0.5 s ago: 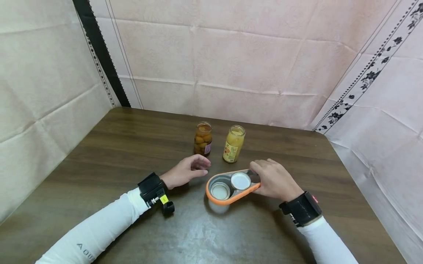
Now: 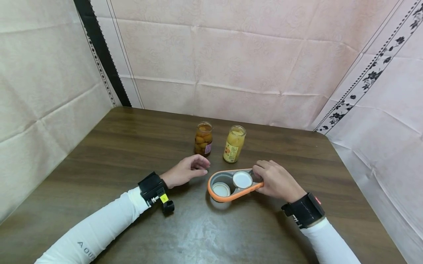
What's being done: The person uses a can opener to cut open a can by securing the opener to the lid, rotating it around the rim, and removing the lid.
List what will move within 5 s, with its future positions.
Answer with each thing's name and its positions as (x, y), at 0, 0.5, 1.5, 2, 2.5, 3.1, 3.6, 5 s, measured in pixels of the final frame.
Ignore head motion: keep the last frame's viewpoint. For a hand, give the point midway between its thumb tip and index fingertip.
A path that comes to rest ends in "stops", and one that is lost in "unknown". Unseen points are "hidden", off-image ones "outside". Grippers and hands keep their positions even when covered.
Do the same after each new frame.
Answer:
orange and gray jar opener: (240, 194) (240, 188) (242, 190) (244, 190) (245, 191) (245, 190) (244, 190) (262, 176)
right hand: (255, 182) (254, 179) (256, 180) (256, 182) (257, 183) (257, 185) (257, 182) (273, 173)

